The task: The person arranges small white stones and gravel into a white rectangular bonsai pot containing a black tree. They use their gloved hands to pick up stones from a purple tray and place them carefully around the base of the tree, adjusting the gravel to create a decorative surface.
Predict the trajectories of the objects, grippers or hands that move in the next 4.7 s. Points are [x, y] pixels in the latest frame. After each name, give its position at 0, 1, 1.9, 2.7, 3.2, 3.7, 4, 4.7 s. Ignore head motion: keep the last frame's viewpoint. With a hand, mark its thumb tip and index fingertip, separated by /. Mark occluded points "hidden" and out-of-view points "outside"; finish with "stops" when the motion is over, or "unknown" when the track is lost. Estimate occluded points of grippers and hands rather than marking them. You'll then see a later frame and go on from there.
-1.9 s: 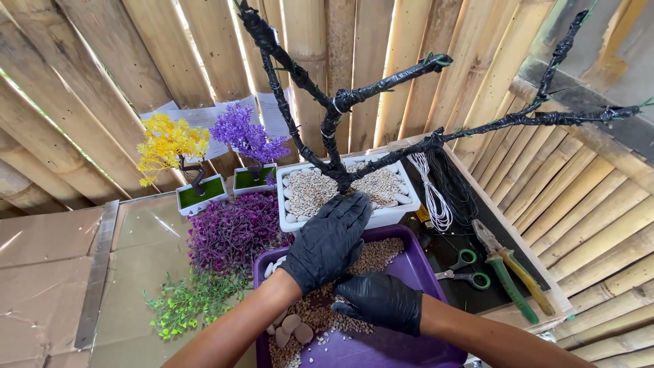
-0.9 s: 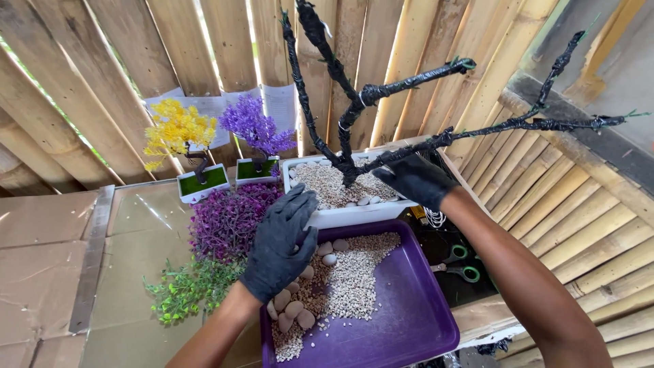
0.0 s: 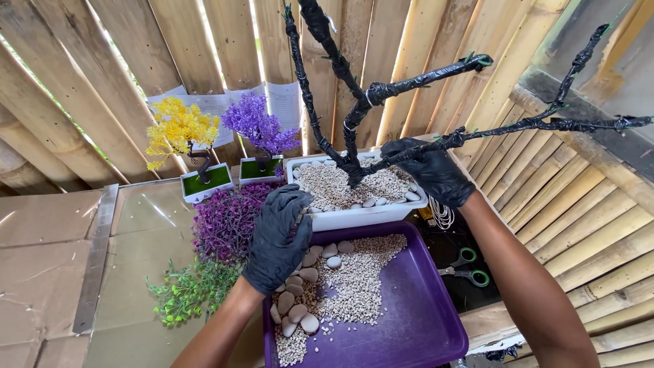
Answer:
left hand: [313, 215]/[310, 189] [325, 202]/[323, 175] stops
right hand: [403, 152]/[394, 143] [398, 166]/[391, 158] [407, 166]/[403, 159] [409, 170]/[402, 164] [408, 169]/[403, 160] [406, 176]/[402, 172] [391, 178]/[391, 173] [382, 184]/[378, 175]

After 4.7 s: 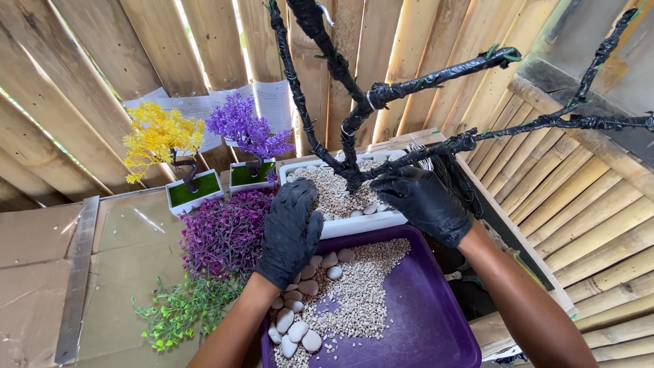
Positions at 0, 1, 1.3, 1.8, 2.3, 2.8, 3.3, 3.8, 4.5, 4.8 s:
right hand: [383, 189]/[379, 180] [371, 193]/[369, 182] [375, 208]/[359, 184] [364, 235]/[362, 192] [351, 234]/[356, 196] [355, 217]/[356, 189] [369, 218]/[364, 187] [383, 226]/[373, 184] [393, 227]/[384, 189] [366, 212]/[363, 177]

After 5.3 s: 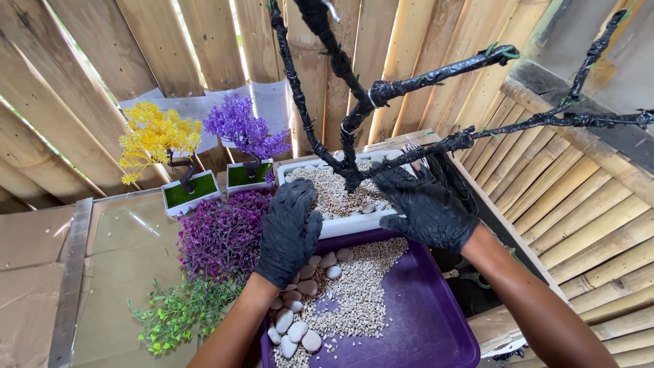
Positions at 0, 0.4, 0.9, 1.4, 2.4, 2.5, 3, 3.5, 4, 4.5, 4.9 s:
left hand: [324, 209]/[315, 182] [325, 210]/[318, 184] [325, 209]/[317, 183] [327, 210]/[317, 184] [325, 210]/[317, 183] [329, 213]/[322, 180] [348, 236]/[331, 175] [348, 241]/[341, 175] [350, 234]/[341, 176] [361, 234]/[345, 176] [356, 231]/[342, 176]
right hand: [376, 221]/[375, 187] [400, 236]/[392, 189] [407, 236]/[400, 191] [412, 228]/[403, 186] [363, 218]/[360, 173] [359, 222]/[355, 176] [364, 214]/[355, 163] [373, 247]/[352, 182] [371, 239]/[354, 179] [368, 232]/[350, 182] [368, 242]/[350, 183]

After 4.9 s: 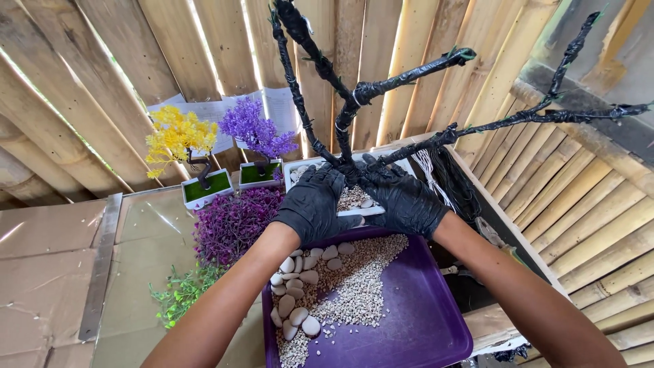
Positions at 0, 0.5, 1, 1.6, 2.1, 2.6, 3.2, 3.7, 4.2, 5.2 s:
left hand: [356, 225]/[345, 174] [364, 224]/[347, 172] [359, 227]/[346, 172] [360, 226]/[344, 172] [358, 220]/[347, 184] [355, 220]/[348, 187] [355, 219]/[348, 187] [351, 218]/[340, 181] [353, 219]/[348, 186] [352, 209]/[345, 175]
right hand: [367, 236]/[351, 180] [365, 233]/[358, 180] [364, 231]/[357, 183] [362, 230]/[357, 190] [355, 225]/[350, 187] [352, 222]/[347, 183] [351, 228]/[348, 190] [361, 218]/[361, 186] [359, 225]/[356, 188] [361, 213]/[348, 172]

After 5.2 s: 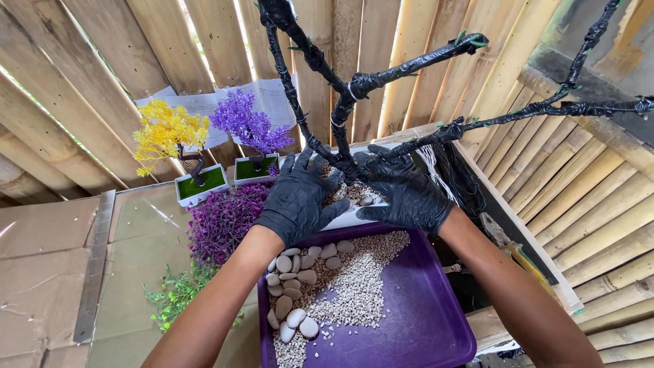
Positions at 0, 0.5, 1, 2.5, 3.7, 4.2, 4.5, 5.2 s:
handful of white gravel: hidden hidden hidden hidden [348, 297] [320, 200] [312, 198] [313, 201]
left hand: [351, 206]/[344, 170] [350, 202]/[346, 172] [352, 206]/[347, 170] [332, 230]/[330, 190] [292, 275]/[283, 237] [318, 244]/[295, 199] [326, 230]/[295, 182] [326, 219]/[304, 181]
right hand: [360, 211]/[347, 169] [361, 215]/[352, 178] [358, 212]/[351, 178] [368, 216]/[363, 173] [353, 286]/[348, 293] [321, 207]/[315, 193] [304, 194]/[310, 185] [310, 194]/[318, 191]

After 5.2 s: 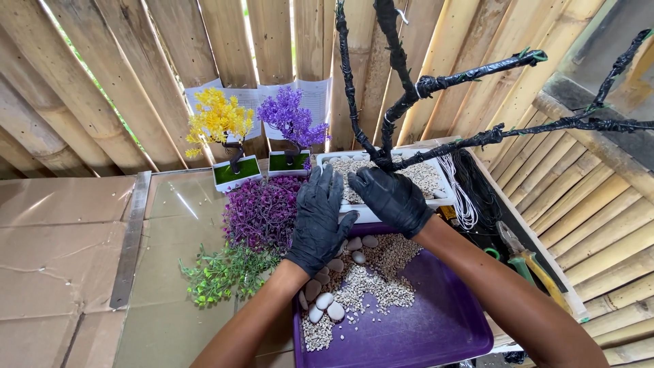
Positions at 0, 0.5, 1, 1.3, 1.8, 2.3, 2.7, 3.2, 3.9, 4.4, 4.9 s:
left hand: [359, 211]/[343, 173] [365, 207]/[372, 178] [348, 222]/[351, 191] [347, 225]/[351, 194] [342, 218]/[339, 184] [342, 224]/[348, 189] [352, 232]/[362, 196] [358, 227]/[364, 190] [366, 231]/[373, 194] [368, 227]/[374, 186] [335, 260]/[344, 228]
right hand: [349, 185]/[356, 184] [365, 215]/[362, 202] [364, 215]/[357, 195] [357, 220]/[350, 198] [347, 226]/[339, 199] [359, 227]/[352, 200] [369, 223]/[362, 193] [372, 225]/[370, 189] [370, 225]/[369, 191] [400, 272]/[401, 241] [379, 289]/[384, 282]

